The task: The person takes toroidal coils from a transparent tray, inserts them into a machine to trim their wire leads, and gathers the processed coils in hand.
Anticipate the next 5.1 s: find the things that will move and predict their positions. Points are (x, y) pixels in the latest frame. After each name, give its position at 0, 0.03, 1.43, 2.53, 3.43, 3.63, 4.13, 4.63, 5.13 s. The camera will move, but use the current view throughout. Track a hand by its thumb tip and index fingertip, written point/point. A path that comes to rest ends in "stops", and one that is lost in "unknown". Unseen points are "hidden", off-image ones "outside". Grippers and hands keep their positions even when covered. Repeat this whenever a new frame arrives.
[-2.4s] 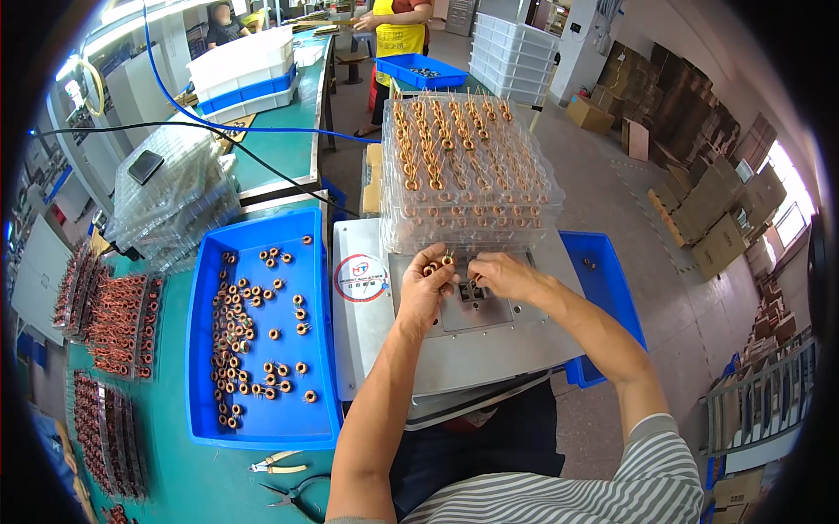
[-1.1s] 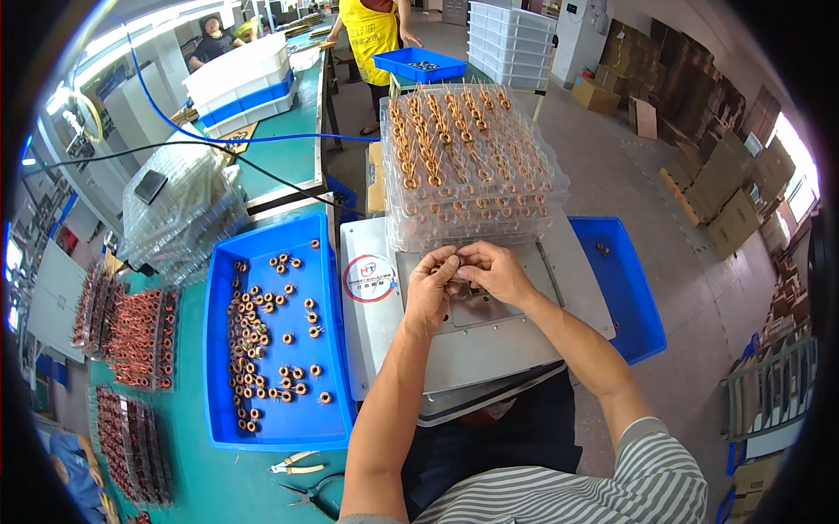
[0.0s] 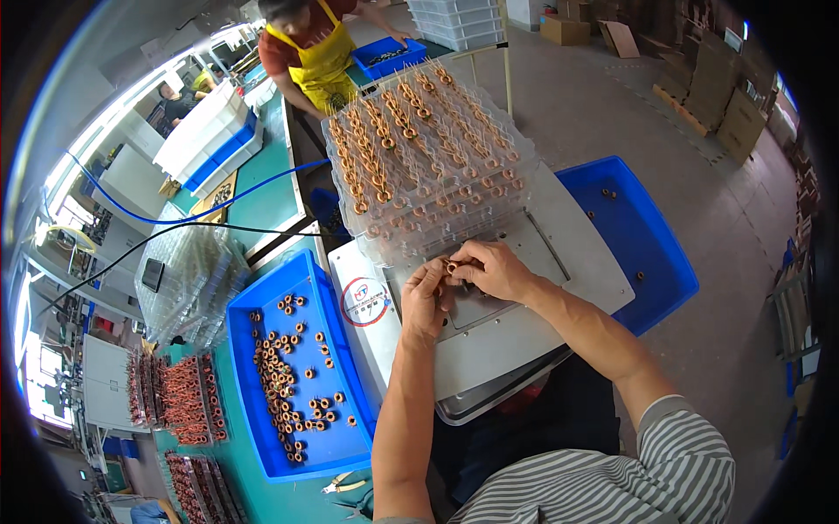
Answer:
bunch of copper toroidal coils: (442, 286) (442, 285) (436, 298) (417, 293) (444, 284) (433, 288) (439, 292) (419, 281) (417, 288)
copper toroidal coil: hidden hidden hidden hidden hidden hidden (435, 73) (484, 233) (470, 265)
left hand: (436, 261)/(450, 260) (435, 261)/(450, 259) (435, 270)/(440, 266) (406, 269)/(417, 261) (433, 269)/(441, 271) (425, 267)/(430, 270) (435, 271)/(444, 268) (409, 260)/(418, 258) (407, 263)/(413, 261)
right hand: (455, 271)/(456, 261) (455, 270)/(456, 261) (445, 273)/(447, 266) (460, 288)/(458, 279) (453, 256)/(446, 232) (450, 108)/(452, 97) (432, 69)/(438, 69) (483, 239)/(480, 226) (472, 270)/(469, 262)

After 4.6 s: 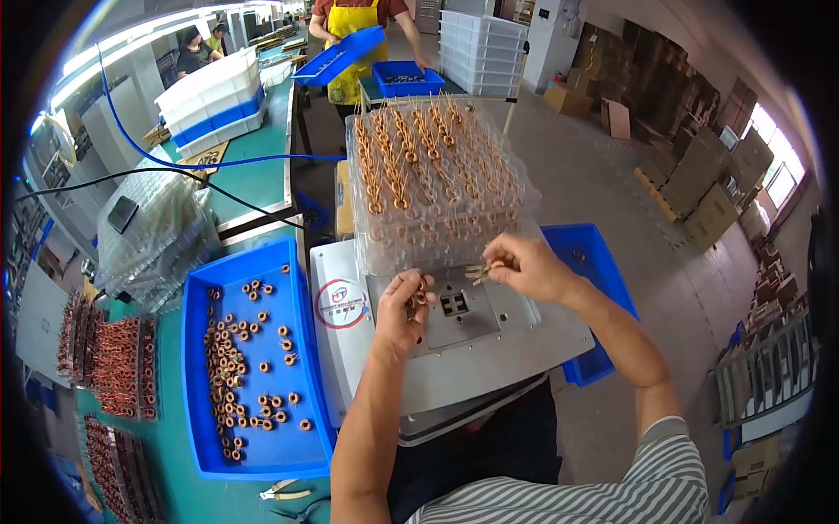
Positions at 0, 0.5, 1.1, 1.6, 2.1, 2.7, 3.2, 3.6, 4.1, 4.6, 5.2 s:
bunch of copper toroidal coils: (417, 299) (414, 305) (420, 307) (428, 305) (451, 306) (444, 302) (415, 297) (418, 298) (422, 295) (426, 301) (432, 313)
copper toroidal coil: (494, 266) (464, 294) (450, 311) (451, 303) hidden hidden hidden hidden hidden hidden hidden
copper toroidal coil: hidden hidden hidden hidden (470, 141) (463, 135) (480, 277) (460, 291) (447, 301) (447, 302) (438, 300)
left hand: (413, 277)/(420, 276) (411, 279)/(415, 278) (415, 277)/(421, 275) (427, 277)/(431, 279) (455, 306)/(450, 296) (452, 303)/(449, 296) (408, 275)/(414, 274) (416, 279)/(414, 274) (426, 283)/(423, 272) (421, 280)/(425, 276) (427, 282)/(441, 288)
right hand: (492, 270)/(491, 259) (466, 299)/(465, 291) (455, 309)/(450, 304) (457, 309)/(453, 305) (464, 144)/(467, 138) (464, 134)/(469, 135) (478, 284)/(476, 273) (465, 297)/(461, 290) (455, 307)/(450, 303) (453, 310)/(447, 305) (447, 300)/(443, 290)

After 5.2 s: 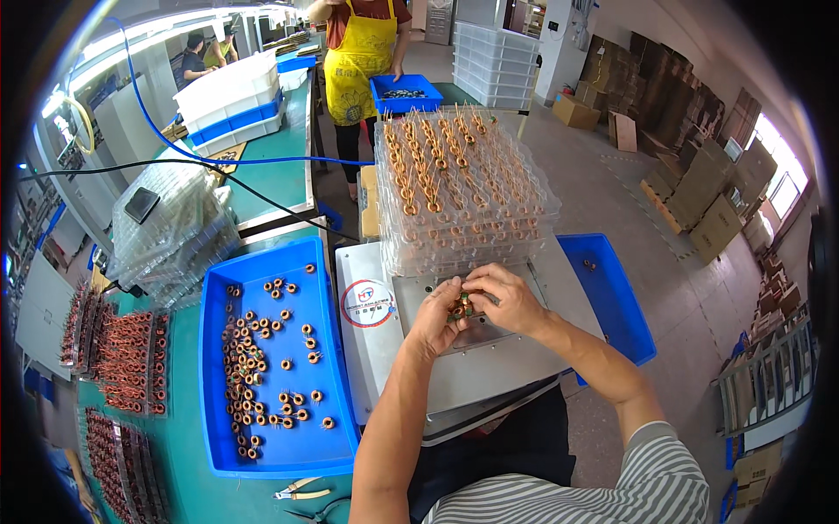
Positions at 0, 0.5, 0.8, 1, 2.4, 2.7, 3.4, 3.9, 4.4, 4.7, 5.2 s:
copper toroidal coil: hidden hidden hidden hidden (484, 291) (482, 292) (479, 309) (477, 306) (459, 291) hidden hidden
left hand: (456, 278)/(468, 284) (461, 277)/(474, 284) (466, 283)/(475, 288) (459, 279)/(471, 284) (443, 273)/(456, 280) (443, 274)/(455, 280) (449, 275)/(459, 279) (444, 275)/(455, 279) (435, 274)/(461, 282) (447, 273)/(464, 281) (456, 275)/(466, 280)
right hand: (475, 295)/(472, 285) (478, 296)/(473, 273) (477, 292)/(475, 272) (490, 185)/(491, 172) (490, 296)/(489, 289) (486, 298)/(481, 289) (479, 308)/(469, 301) (476, 310)/(467, 302) (468, 290)/(462, 277) (505, 139)/(507, 130) (499, 112)/(504, 111)

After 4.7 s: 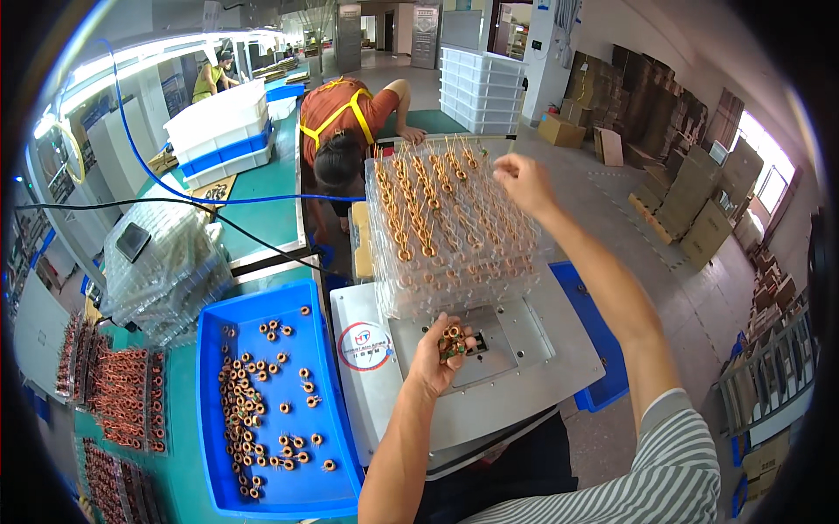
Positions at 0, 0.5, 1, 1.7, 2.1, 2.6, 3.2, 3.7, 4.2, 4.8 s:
copper toroidal coil: hidden (492, 153) (512, 292) (483, 329) (477, 334) (471, 344) (486, 331) hidden hidden hidden
copper toroidal coil: hidden hidden hidden hidden hidden hidden hidden hidden (432, 201) (447, 182)
right hand: (493, 175)/(495, 165) (487, 145)/(491, 144) (508, 293)/(507, 285) (484, 332)/(482, 324) (480, 337)/(476, 332) (474, 346)/(466, 339) (482, 332)/(480, 327) (467, 277)/(466, 261) (426, 198)/(432, 195) (440, 183)/(448, 184)

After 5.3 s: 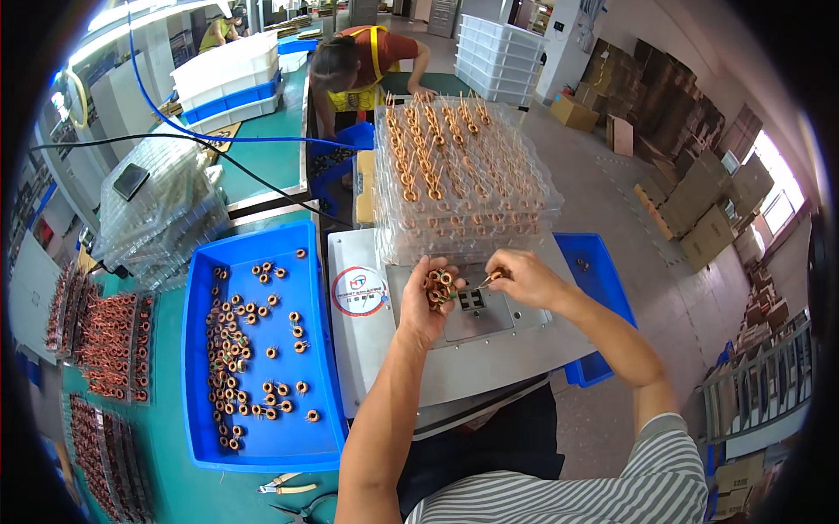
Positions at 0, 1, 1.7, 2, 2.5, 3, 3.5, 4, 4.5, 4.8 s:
copper toroidal coil: (496, 274) (471, 293) (470, 299) (469, 273) hidden hidden hidden hidden hidden hidden
copper toroidal coil: (435, 194) (435, 194) (435, 194) (435, 194) (433, 191) (480, 211) (494, 273) (482, 282) (480, 288) (471, 295)
right hand: (495, 283)/(494, 271) (474, 299)/(469, 290) (474, 301)/(472, 295) (473, 279)/(470, 266) (426, 188)/(441, 185) (488, 202)/(489, 203) (493, 276)/(493, 267) (483, 284)/(482, 275) (482, 289)/(482, 281) (477, 297)/(473, 291)

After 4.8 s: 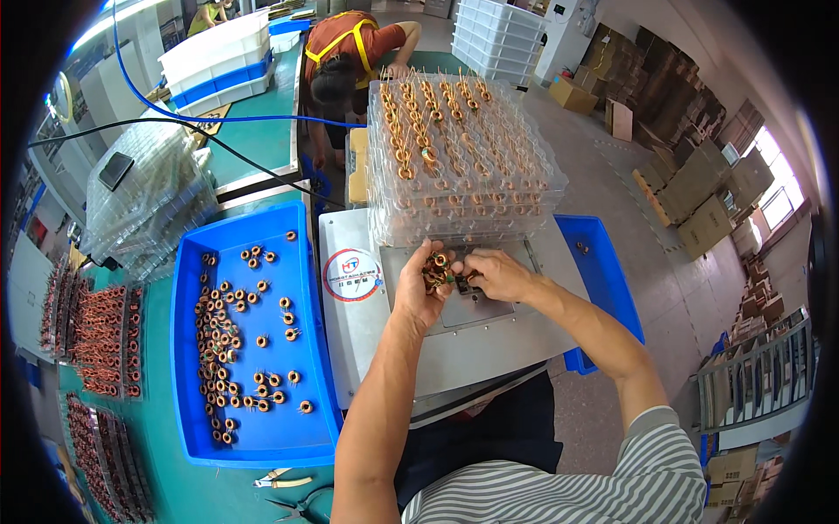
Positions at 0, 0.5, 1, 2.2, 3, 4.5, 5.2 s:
copper toroidal coil: (468, 278) (465, 280) (482, 261) hidden hidden hidden hidden
copper toroidal coil: hidden hidden hidden (469, 111) (487, 264) (465, 282) (465, 283)
right hand: (473, 280)/(469, 273) (470, 284)/(466, 277) (478, 265)/(479, 257) (472, 107)/(476, 110) (482, 271)/(484, 259) (471, 285)/(469, 277) (471, 286)/(468, 278)

